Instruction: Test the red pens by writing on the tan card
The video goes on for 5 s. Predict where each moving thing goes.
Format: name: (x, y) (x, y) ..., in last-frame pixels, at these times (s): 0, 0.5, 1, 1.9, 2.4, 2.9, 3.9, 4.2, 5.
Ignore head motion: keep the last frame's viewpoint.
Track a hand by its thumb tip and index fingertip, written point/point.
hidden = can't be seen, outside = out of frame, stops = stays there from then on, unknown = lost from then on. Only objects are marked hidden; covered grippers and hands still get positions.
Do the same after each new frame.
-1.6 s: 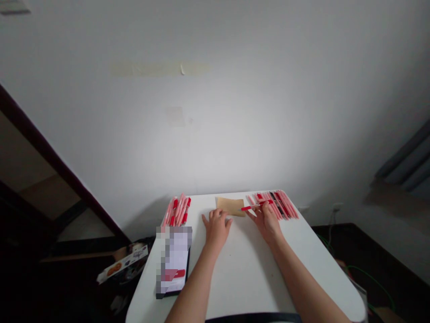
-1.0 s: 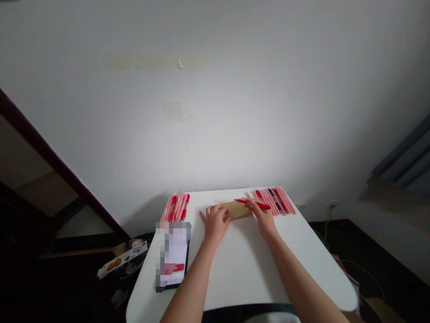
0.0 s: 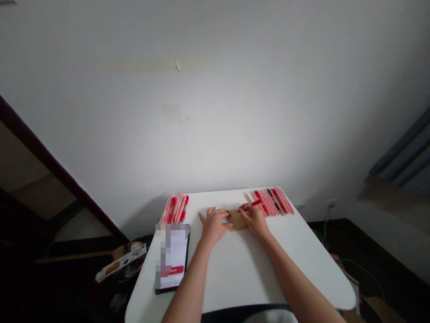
red pen: (249, 206) (245, 207) (245, 207) (249, 207) (246, 208) (246, 208) (248, 206) (253, 205) (262, 203)
right hand: (240, 209)/(239, 210) (238, 211)/(236, 211) (239, 211)/(237, 211) (241, 209)/(239, 211) (239, 211)/(237, 211) (239, 211)/(237, 211) (241, 210)/(240, 211) (243, 207)/(241, 206) (272, 196)/(255, 202)

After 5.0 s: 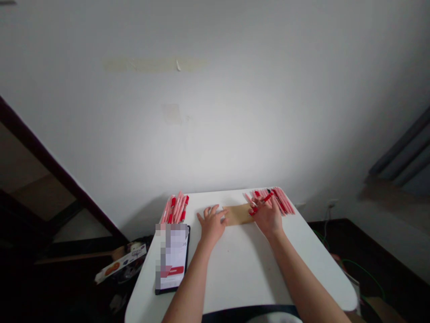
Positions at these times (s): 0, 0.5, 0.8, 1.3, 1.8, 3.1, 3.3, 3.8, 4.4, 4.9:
red pen: (262, 203) (264, 207) (262, 206) (256, 201) (251, 201) (275, 198) (277, 198) stops
right hand: (272, 196)/(256, 202) (279, 198)/(266, 210) (276, 196)/(261, 207) (256, 202)/(254, 194) (250, 201)/(248, 197) (278, 201)/(274, 197) (280, 198)/(278, 195) (280, 198)/(280, 196) (281, 201)/(279, 197) (261, 202)/(257, 200)

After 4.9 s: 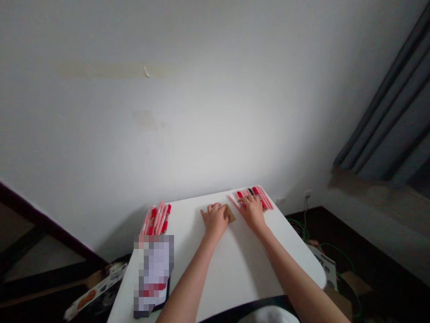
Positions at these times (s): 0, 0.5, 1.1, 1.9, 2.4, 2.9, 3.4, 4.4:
tan card: (222, 214) (206, 214) (206, 207) stops
bunch of red and pink pens: (156, 221) (156, 221) (156, 221) (156, 223) (155, 223) (157, 222) (165, 220) (180, 214)
left hand: (227, 216)/(227, 207) (209, 215)/(210, 209) (205, 211)/(207, 206) (175, 215)/(173, 208) (165, 219)/(160, 209) (165, 219)/(162, 206) (170, 218)/(169, 204) (186, 213)/(185, 200)
right hand: (243, 203)/(239, 201) (220, 219)/(214, 216) (220, 211)/(218, 212) (204, 213)/(199, 211) (180, 222)/(175, 217) (176, 224)/(171, 219) (179, 222)/(173, 217) (194, 217)/(187, 213)

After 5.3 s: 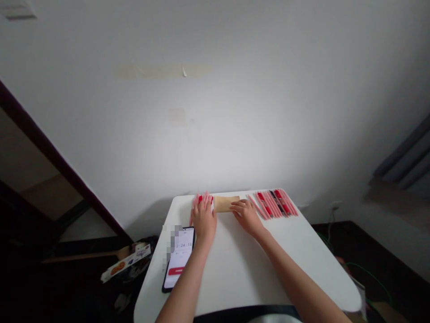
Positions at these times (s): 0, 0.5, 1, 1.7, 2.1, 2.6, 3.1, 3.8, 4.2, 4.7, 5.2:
thin pink pen refill: hidden hidden hidden hidden (225, 205) (235, 215) stops
left hand: (212, 211)/(212, 197) (209, 210)/(207, 205) (208, 210)/(206, 207) (209, 209)/(208, 203) (222, 209)/(222, 208) (234, 215)/(233, 216) (229, 215)/(230, 213) (226, 212)/(227, 213) (223, 213)/(226, 217) (229, 215)/(228, 213) (225, 214)/(227, 215)
right hand: (234, 211)/(229, 209) (245, 216)/(239, 214) (246, 215)/(241, 213) (247, 215)/(242, 214) (247, 214)/(242, 210) (246, 214)/(242, 209) (251, 210)/(247, 209) stops

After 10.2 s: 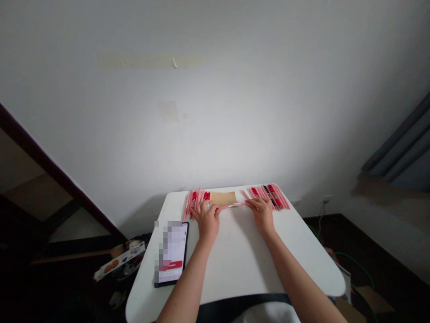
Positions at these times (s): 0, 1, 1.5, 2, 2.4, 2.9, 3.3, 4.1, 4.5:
thin pink pen refill: (227, 206) (217, 203) stops
thin pink plastic sleeve: hidden (244, 202) (244, 202) (243, 203) (234, 209) (233, 212) (232, 212) (237, 206) (239, 206)
left hand: (219, 209)/(219, 210) (214, 209)/(213, 211) (214, 214)/(210, 210) (216, 212)/(212, 209) (224, 216)/(223, 211) (225, 218)/(225, 215) (225, 217)/(225, 216) (222, 214)/(221, 213) (222, 214)/(221, 215)
right hand: (248, 202)/(245, 201) (251, 200)/(248, 200) (250, 200)/(248, 201) (249, 201)/(246, 201) (243, 206)/(240, 205) (240, 209)/(237, 208) (240, 209)/(236, 207) (245, 204)/(243, 203) (245, 204)/(243, 203)

